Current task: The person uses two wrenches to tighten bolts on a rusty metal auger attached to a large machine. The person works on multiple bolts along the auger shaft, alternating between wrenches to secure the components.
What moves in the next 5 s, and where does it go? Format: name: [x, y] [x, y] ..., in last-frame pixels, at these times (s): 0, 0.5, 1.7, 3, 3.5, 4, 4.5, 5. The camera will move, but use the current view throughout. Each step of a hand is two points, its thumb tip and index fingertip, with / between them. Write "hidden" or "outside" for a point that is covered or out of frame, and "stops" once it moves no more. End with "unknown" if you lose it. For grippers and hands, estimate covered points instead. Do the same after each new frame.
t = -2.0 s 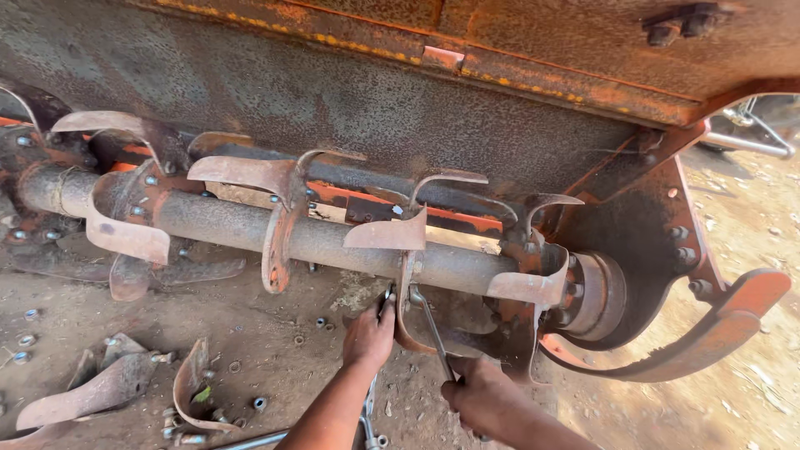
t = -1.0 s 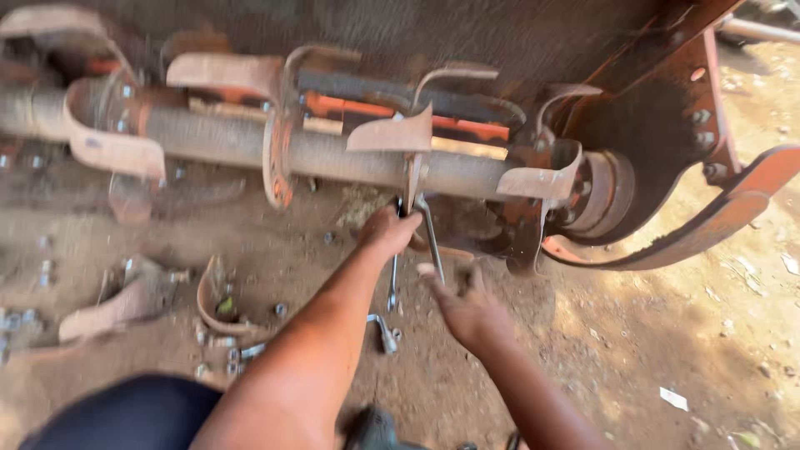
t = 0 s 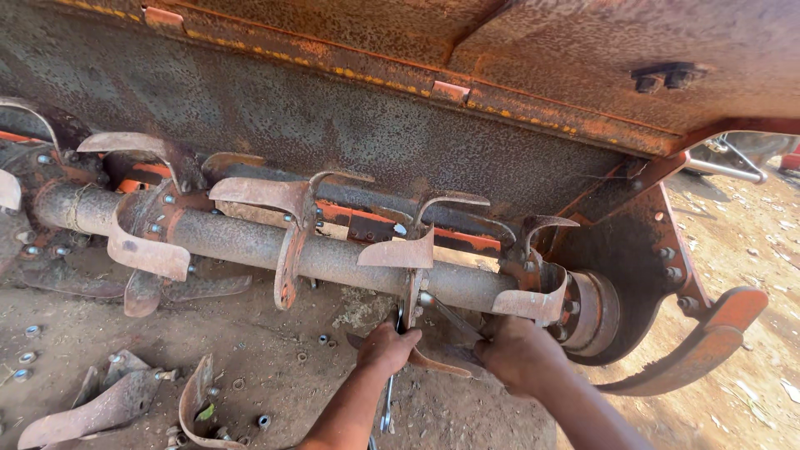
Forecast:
long steel wrench with socket end: [480, 337] [476, 344] [433, 390] [427, 384] [427, 388] [461, 375] [446, 381] [429, 388]
slim steel spanner: [392, 369] [394, 373] [381, 378] [387, 374] [383, 375] [377, 389] stops
left hand: [419, 332]/[405, 323] [419, 336]/[403, 330] [412, 343]/[403, 341] [404, 349]/[390, 372] [415, 350]/[385, 325] [410, 368]/[392, 351] [416, 368]/[395, 362] [408, 373]/[384, 344]
right hand: [493, 359]/[486, 352] [464, 350]/[480, 360] [460, 313]/[476, 310] [418, 418]/[429, 393] [424, 416]/[430, 387] [458, 389]/[462, 401] [451, 408]/[457, 409] [428, 409]/[433, 412]

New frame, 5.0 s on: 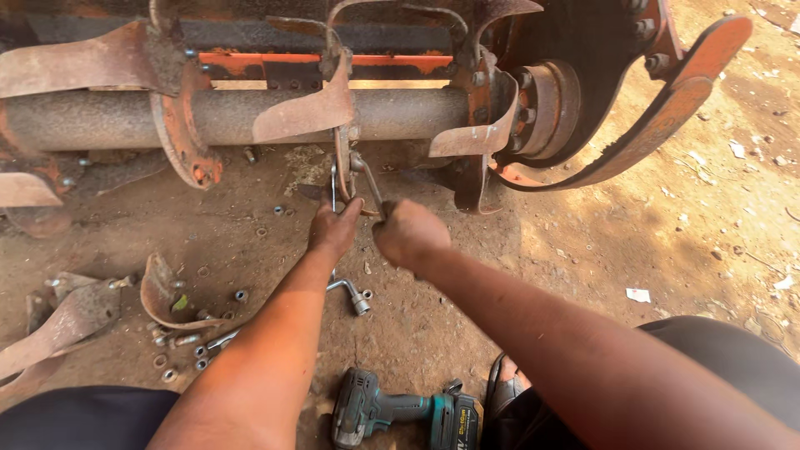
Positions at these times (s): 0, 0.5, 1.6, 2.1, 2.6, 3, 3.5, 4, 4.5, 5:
long steel wrench with socket end: [380, 207] [384, 227] [416, 218] [415, 173] [410, 132] [409, 141] [407, 177] [400, 199] [392, 219] [406, 209]
slim steel spanner: [334, 220] [336, 222] [343, 218] [343, 206] [340, 206] [341, 203] [340, 205] [340, 212] [340, 207] [345, 205]
left hand: [361, 202]/[330, 180] [365, 202]/[345, 184] [365, 191]/[348, 185] [363, 181]/[346, 176] [362, 180]/[341, 167] [362, 181]/[328, 155] [362, 180]/[324, 152] [368, 178]/[347, 177] [371, 174]/[344, 181] [376, 176]/[356, 167]
right hand: [382, 227]/[390, 229] [384, 247]/[391, 223] [404, 219]/[411, 203] [407, 180]/[411, 189] [392, 135]/[406, 147] [394, 148]/[403, 157] [395, 184]/[395, 191] [400, 212]/[404, 227] [388, 243]/[389, 243] [401, 228]/[405, 201]

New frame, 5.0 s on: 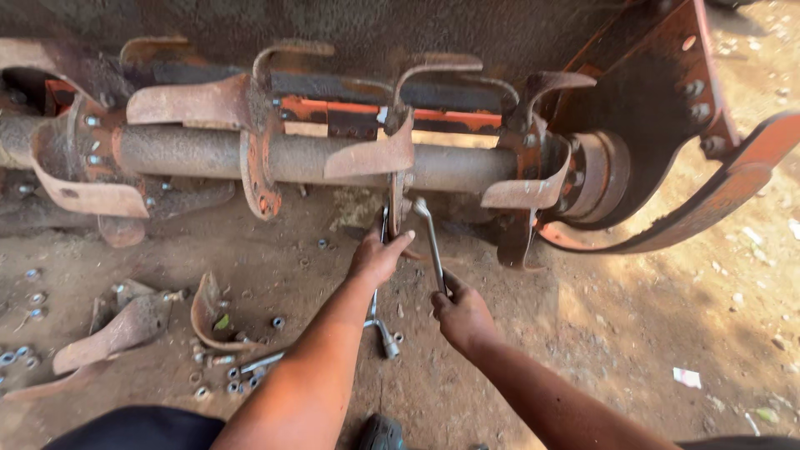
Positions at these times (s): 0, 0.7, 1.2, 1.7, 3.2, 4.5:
long steel wrench with socket end: [439, 275] [457, 216] [447, 193] [430, 250] [464, 216] [420, 265]
left hand: [412, 239]/[393, 227] [403, 235]/[376, 210] [403, 233]/[373, 207] [398, 235]/[369, 209] [402, 239]/[371, 209] [398, 243]/[372, 216]
right hand: [432, 295]/[438, 267] [448, 222]/[447, 230] [435, 195]/[444, 202] [430, 265]/[433, 268] [456, 226]/[458, 232] [422, 287]/[427, 280]

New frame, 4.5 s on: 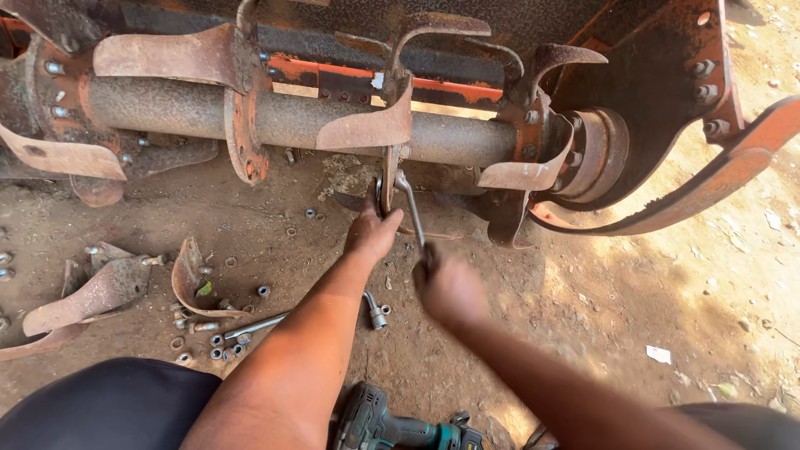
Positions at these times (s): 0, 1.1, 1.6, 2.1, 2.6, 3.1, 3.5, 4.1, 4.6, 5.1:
long steel wrench with socket end: [421, 243] [439, 254] [467, 208] [460, 171] [426, 245] [461, 229] [473, 193] [449, 193] [422, 237] [438, 250]
right hand: [423, 265]/[428, 258] [431, 271]/[443, 251] [460, 216]/[460, 223] [448, 172]/[456, 180] [422, 273]/[430, 248] [455, 238]/[457, 233] [459, 200]/[462, 211] [437, 201]/[441, 211] [419, 261]/[428, 243] [432, 262]/[438, 249]

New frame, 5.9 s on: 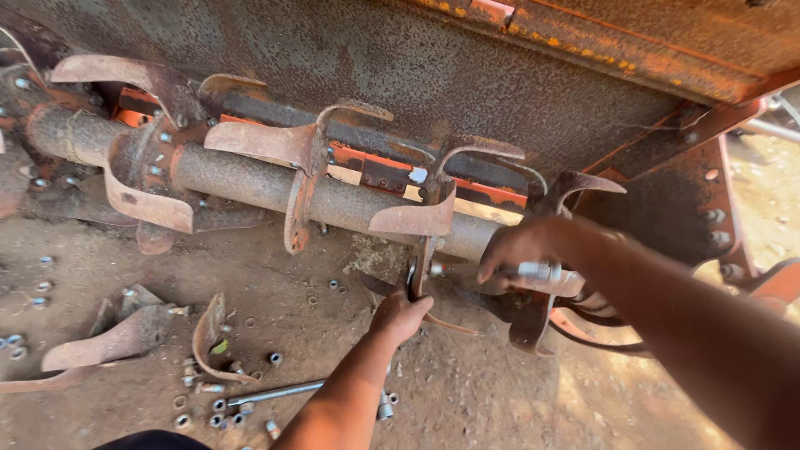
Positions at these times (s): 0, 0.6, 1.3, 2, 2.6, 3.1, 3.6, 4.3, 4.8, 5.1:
long steel wrench with socket end: [491, 269] [449, 339] [502, 292] [496, 298] [484, 346] [505, 300] [503, 263] [492, 280] [455, 354] [450, 350]
left hand: [432, 304]/[408, 273] [432, 303]/[402, 273] [431, 300]/[406, 269] [438, 295]/[421, 278] [432, 305]/[409, 276] [437, 302]/[415, 265] [435, 302]/[408, 266] [436, 304]/[421, 301] [432, 313]/[414, 291] [434, 308]/[410, 291]
right hand: [483, 277]/[499, 286] [445, 359]/[453, 361] [489, 295]/[503, 308] [479, 328]/[479, 321] [474, 355]/[476, 357] [493, 305]/[500, 317] [491, 276]/[513, 277] [475, 287]/[488, 296] [444, 370]/[453, 364] [444, 355]/[451, 346]

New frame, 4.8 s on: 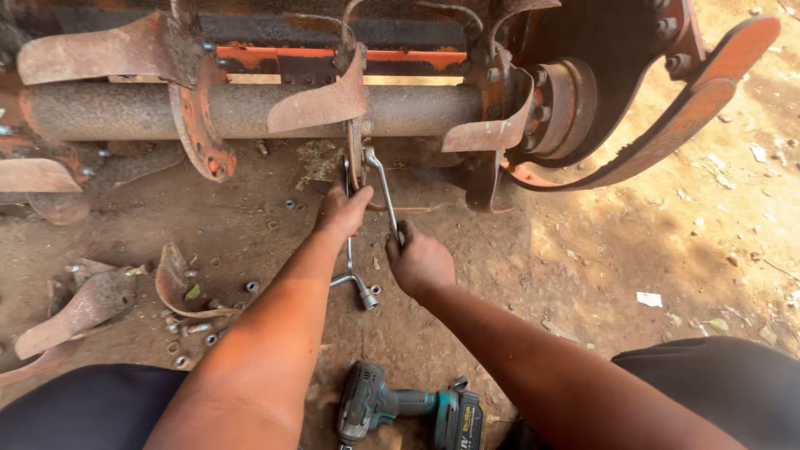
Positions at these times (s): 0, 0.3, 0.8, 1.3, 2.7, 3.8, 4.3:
long steel wrench with socket end: [394, 225] [387, 222] [429, 186] [419, 160] [392, 221] [414, 111] [387, 218]
left hand: [365, 195]/[344, 179] [366, 189]/[341, 181] [370, 187]/[350, 175] [364, 185]/[333, 156] [371, 181]/[344, 160] [366, 178]/[331, 150] [366, 182]/[330, 155]
right hand: [385, 242]/[395, 235] [380, 229]/[389, 218] [409, 184]/[414, 189] [404, 163]/[412, 173] [385, 235]/[392, 188] [392, 126]/[399, 136] [381, 227]/[389, 193]

